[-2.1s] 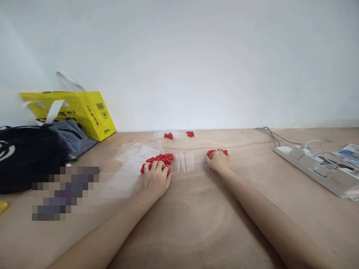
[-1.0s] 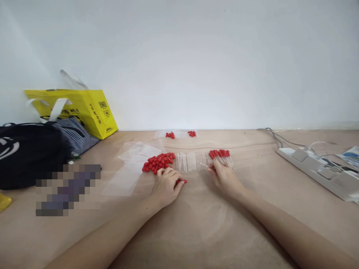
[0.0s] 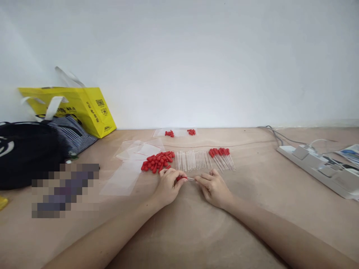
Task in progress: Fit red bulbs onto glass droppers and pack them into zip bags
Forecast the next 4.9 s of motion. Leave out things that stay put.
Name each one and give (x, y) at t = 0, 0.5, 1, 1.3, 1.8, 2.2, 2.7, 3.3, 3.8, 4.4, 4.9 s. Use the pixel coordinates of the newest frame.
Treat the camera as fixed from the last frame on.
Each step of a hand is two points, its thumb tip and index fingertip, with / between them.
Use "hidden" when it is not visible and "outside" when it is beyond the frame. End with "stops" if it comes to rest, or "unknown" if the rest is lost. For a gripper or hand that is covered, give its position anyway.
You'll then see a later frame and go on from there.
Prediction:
red rubber bulb: (182, 177) (185, 183) (185, 181) (186, 179) (187, 178) (219, 148) hidden hidden hidden hidden hidden
clear glass dropper tube: (192, 179) (193, 183) (193, 181) (197, 179) (195, 178) (225, 156) hidden hidden hidden hidden hidden
clear glass dropper tube: hidden hidden hidden hidden hidden hidden hidden hidden (207, 167) (193, 176) (192, 180)
left hand: (185, 179)/(185, 180) (188, 182)/(188, 185) (190, 181)/(189, 183) (189, 183)/(190, 177) (188, 178)/(190, 176) (173, 170)/(172, 163) (170, 169)/(167, 166) (171, 168)/(169, 169) (180, 176)/(184, 176) (184, 177)/(187, 178) (185, 180)/(187, 184)
right hand: (201, 183)/(195, 184) (201, 184)/(195, 186) (198, 182)/(193, 184) (200, 180)/(196, 179) (200, 179)/(197, 179) (224, 157)/(224, 156) (225, 159)/(225, 159) (210, 155)/(213, 158) (209, 167)/(209, 168) (201, 181)/(194, 179) (201, 182)/(194, 184)

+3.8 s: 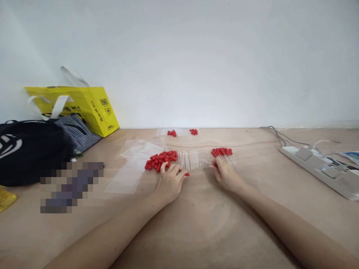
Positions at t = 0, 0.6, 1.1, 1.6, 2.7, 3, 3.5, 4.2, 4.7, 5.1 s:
red rubber bulb: (187, 174) (187, 175) (187, 179) (188, 181) (201, 155) (218, 151) hidden hidden hidden hidden
clear glass dropper tube: (210, 166) (196, 175) (195, 179) (195, 182) (211, 161) (224, 158) hidden hidden hidden hidden
clear glass dropper tube: hidden hidden hidden hidden hidden hidden hidden hidden (210, 163) (198, 175)
left hand: (183, 175)/(187, 175) (188, 176)/(190, 177) (189, 179)/(190, 183) (191, 181)/(191, 185) (182, 174)/(181, 165) (172, 167)/(169, 165) (170, 165)/(166, 164) (165, 161)/(165, 160) (182, 179)/(184, 179) (187, 181)/(190, 180)
right hand: (212, 166)/(211, 167) (204, 180)/(197, 178) (204, 181)/(197, 183) (200, 183)/(196, 185) (214, 165)/(212, 167) (225, 158)/(224, 160) (216, 157)/(218, 159) (209, 156)/(211, 158) (212, 163)/(210, 165) (206, 178)/(199, 175)

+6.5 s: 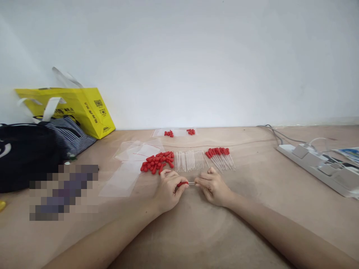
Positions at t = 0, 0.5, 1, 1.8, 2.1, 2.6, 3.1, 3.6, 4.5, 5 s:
red rubber bulb: (183, 183) (184, 184) (185, 182) (196, 156) (212, 152) hidden hidden hidden hidden hidden
clear glass dropper tube: (192, 183) (192, 183) (193, 182) (205, 163) (219, 158) hidden hidden hidden hidden hidden
clear glass dropper tube: hidden hidden hidden hidden hidden hidden hidden hidden (208, 165) (198, 172)
left hand: (187, 184)/(187, 186) (188, 185)/(188, 188) (189, 184)/(189, 184) (180, 173)/(178, 164) (170, 167)/(167, 163) (167, 165)/(167, 162) (165, 161)/(166, 161) (168, 163)/(169, 162) (171, 174)/(176, 176) (181, 180)/(185, 179)
right hand: (199, 184)/(194, 186) (197, 185)/(193, 187) (198, 183)/(194, 184) (210, 166)/(206, 166) (221, 159)/(219, 156) (213, 158)/(214, 159) (208, 155)/(211, 159) (208, 153)/(211, 155) (211, 166)/(209, 168) (208, 175)/(201, 175)

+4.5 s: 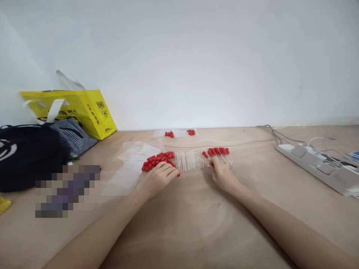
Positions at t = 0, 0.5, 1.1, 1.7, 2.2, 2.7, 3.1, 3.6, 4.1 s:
red rubber bulb: (178, 175) (182, 180) (182, 174) (182, 180) (183, 183) (185, 181) (182, 175) (211, 154) hidden
clear glass dropper tube: (208, 165) (199, 172) (192, 176) (191, 181) (191, 183) (192, 181) (194, 176) (216, 160) hidden
left hand: (171, 173)/(177, 176) (181, 180)/(186, 179) (183, 177)/(185, 177) (185, 181)/(185, 184) (187, 183)/(186, 186) (189, 183)/(188, 183) (187, 180)/(184, 170) (169, 166)/(172, 162) (168, 166)/(173, 166)
right hand: (211, 166)/(209, 168) (208, 174)/(202, 175) (199, 180)/(194, 182) (202, 182)/(196, 186) (198, 184)/(194, 188) (197, 182)/(193, 184) (201, 177)/(199, 178) (216, 162)/(216, 164) (215, 161)/(216, 162)

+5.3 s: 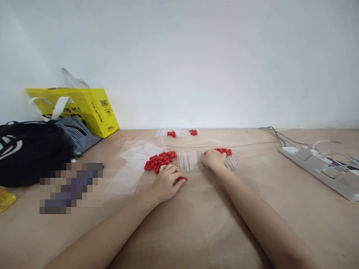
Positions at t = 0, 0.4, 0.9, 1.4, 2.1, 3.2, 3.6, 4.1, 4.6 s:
red rubber bulb: (183, 179) (183, 176) (185, 174) (183, 175) (186, 182) (194, 158) (213, 154) hidden hidden
clear glass dropper tube: hidden (204, 154) (195, 175) (193, 176) (195, 181) (205, 163) (218, 160) hidden hidden
left hand: (185, 179)/(184, 181) (183, 178)/(184, 176) (185, 176)/(187, 175) (187, 176)/(188, 177) (191, 183)/(191, 185) (183, 173)/(180, 164) (171, 168)/(167, 164) (166, 168)/(161, 169) (185, 185)/(182, 184)
right hand: (206, 157)/(207, 158) (206, 158)/(206, 161) (203, 178)/(197, 178) (203, 180)/(195, 180) (204, 182)/(197, 184) (211, 166)/(209, 170) (219, 160)/(217, 160) (207, 158)/(210, 161) (206, 156)/(209, 157)

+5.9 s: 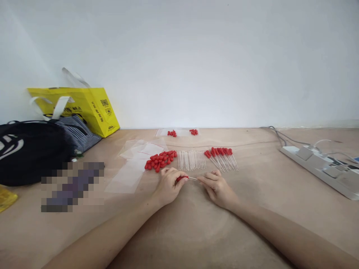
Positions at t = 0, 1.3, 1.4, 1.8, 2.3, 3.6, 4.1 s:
red rubber bulb: (183, 177) (185, 185) (185, 185) (183, 177) (208, 155) hidden hidden
clear glass dropper tube: (193, 179) (194, 183) (194, 184) (192, 179) (215, 160) hidden hidden
left hand: (186, 178)/(187, 180) (190, 185)/(190, 187) (190, 185)/(190, 187) (186, 178)/(186, 177) (169, 166)/(167, 162) (186, 187)/(187, 184) (189, 181)/(189, 180)
right hand: (204, 183)/(195, 180) (205, 183)/(196, 186) (205, 183)/(196, 186) (205, 182)/(196, 180) (216, 161)/(213, 158) (206, 155)/(209, 159) (208, 174)/(203, 174)

